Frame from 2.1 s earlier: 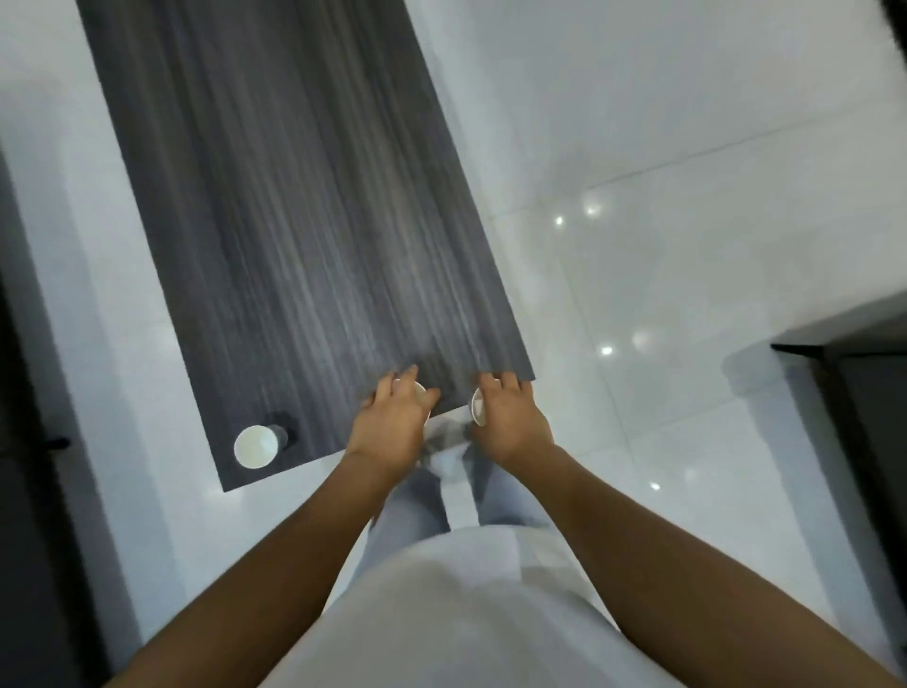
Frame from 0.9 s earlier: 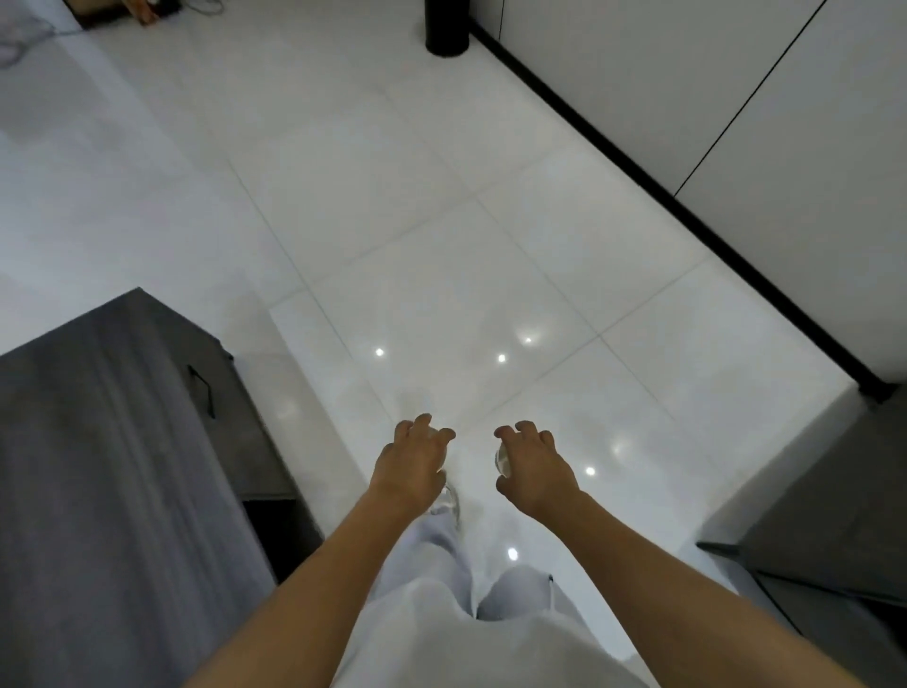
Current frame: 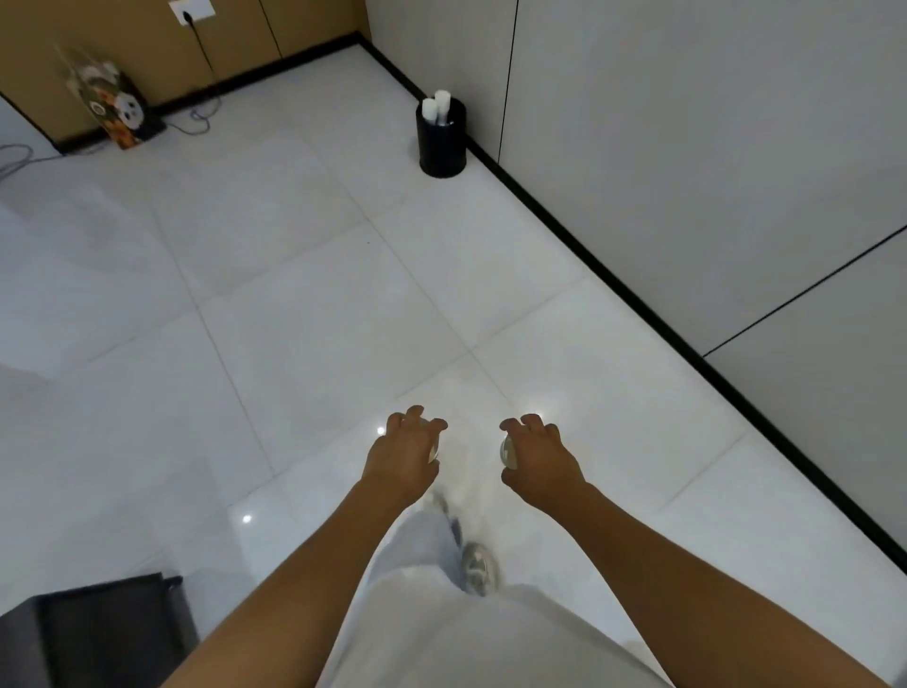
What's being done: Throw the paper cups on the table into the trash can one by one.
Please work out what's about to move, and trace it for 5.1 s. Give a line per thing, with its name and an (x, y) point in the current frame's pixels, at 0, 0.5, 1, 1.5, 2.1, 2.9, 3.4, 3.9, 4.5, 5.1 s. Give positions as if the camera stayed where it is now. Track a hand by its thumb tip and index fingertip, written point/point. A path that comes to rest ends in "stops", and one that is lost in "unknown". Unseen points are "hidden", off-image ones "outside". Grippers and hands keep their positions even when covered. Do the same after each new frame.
white paper cup: (424, 447) (446, 206) (475, 63) (445, 1) outside (430, 81) (433, 105) (431, 89) (431, 89) hidden
white paper cup: (514, 451) (504, 211) (524, 60) outside outside (444, 72) (444, 98) (442, 85) (442, 85) hidden
left hand: (434, 452)/(444, 416) (454, 212)/(463, 190) (483, 66)/(486, 52) (453, 2)/outside outside (438, 82)/(430, 76) (441, 107)/(433, 99) (432, 77)/(420, 73) outside/(378, 5) (399, 108)/(379, 122)
right hand: (510, 467)/(504, 422) (500, 221)/(497, 195) (521, 67)/(514, 49) outside outside (442, 77)/(438, 69) (442, 104)/(436, 96) (441, 77)/(436, 69) outside (389, 103)/(361, 113)

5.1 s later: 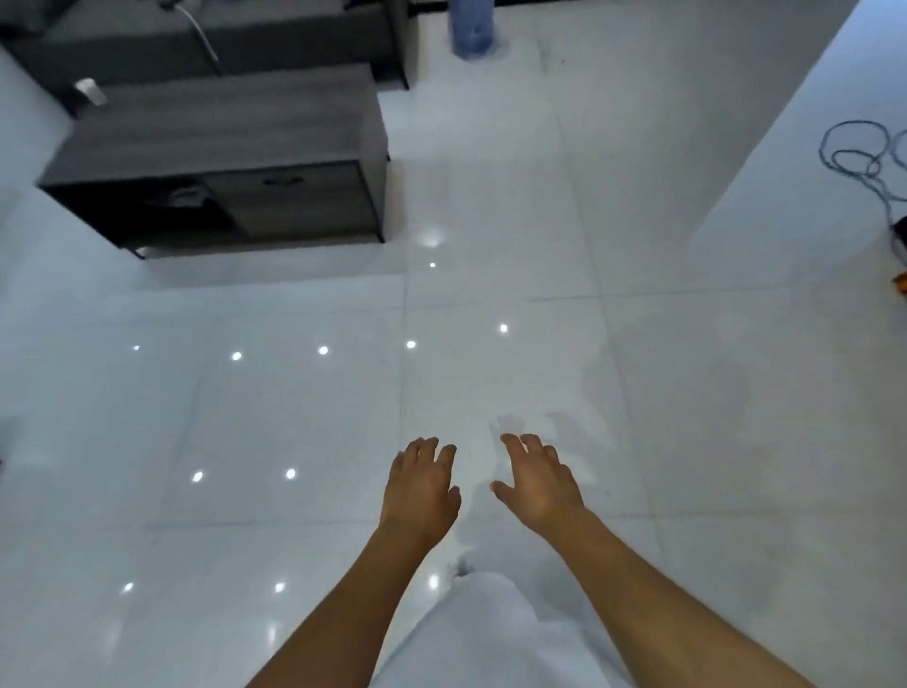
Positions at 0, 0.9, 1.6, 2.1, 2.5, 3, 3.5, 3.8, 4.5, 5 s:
left hand: (458, 476)/(451, 435) (148, 266)/(132, 254) outside outside outside outside outside outside outside/(1, 20) (38, 47)/(55, 47)
right hand: (492, 475)/(505, 431) (207, 253)/(198, 234) (17, 186)/(15, 174) outside outside outside outside outside (1, 34)/(23, 35) (57, 69)/(80, 67)

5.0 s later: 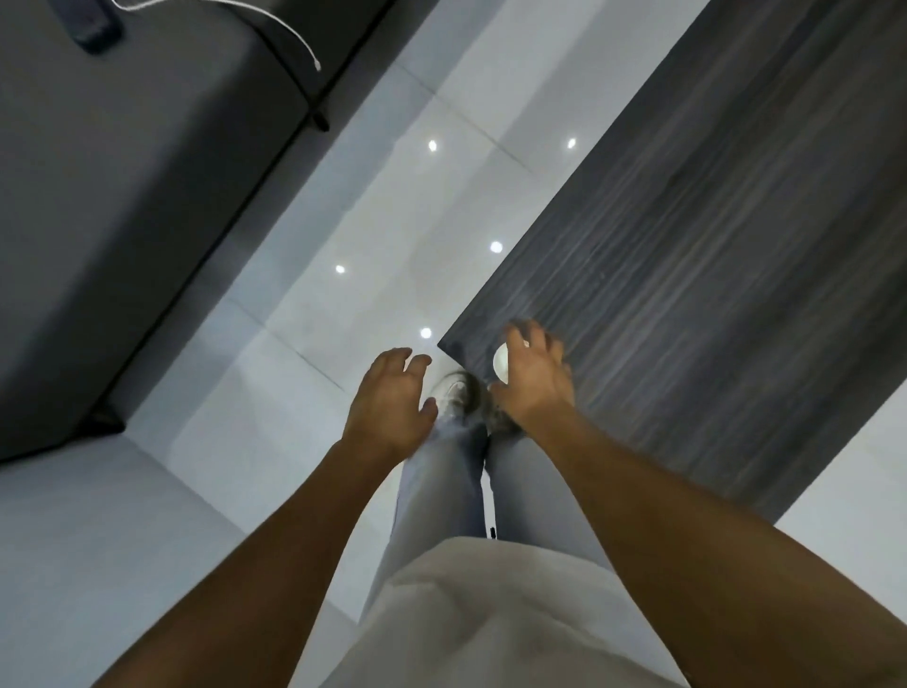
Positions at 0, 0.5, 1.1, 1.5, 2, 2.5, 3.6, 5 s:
white paper cup: (512, 363) (515, 370) (737, 566) outside outside outside outside outside
left hand: (433, 390)/(425, 347) (424, 358)/(426, 320) (729, 499)/(756, 449) outside outside outside outside outside
right hand: (494, 382)/(509, 325) (508, 382)/(513, 339) (755, 613)/(814, 566) outside outside outside outside outside

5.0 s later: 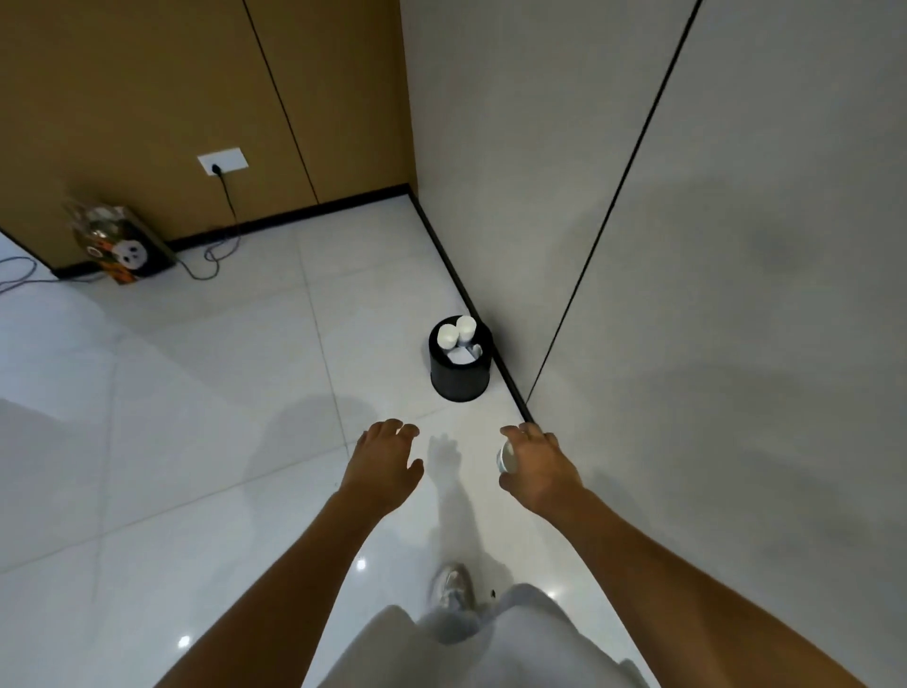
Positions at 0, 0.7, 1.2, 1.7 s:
white paper cup: (512, 458) (483, 269) (457, 262) (446, 311)
left hand: (420, 455)/(415, 423) (412, 266)/(404, 255) (404, 261)/(400, 255) (414, 312)/(409, 308)
right hand: (506, 473)/(504, 427) (474, 276)/(473, 253) (453, 265)/(455, 253) (440, 315)/(444, 304)

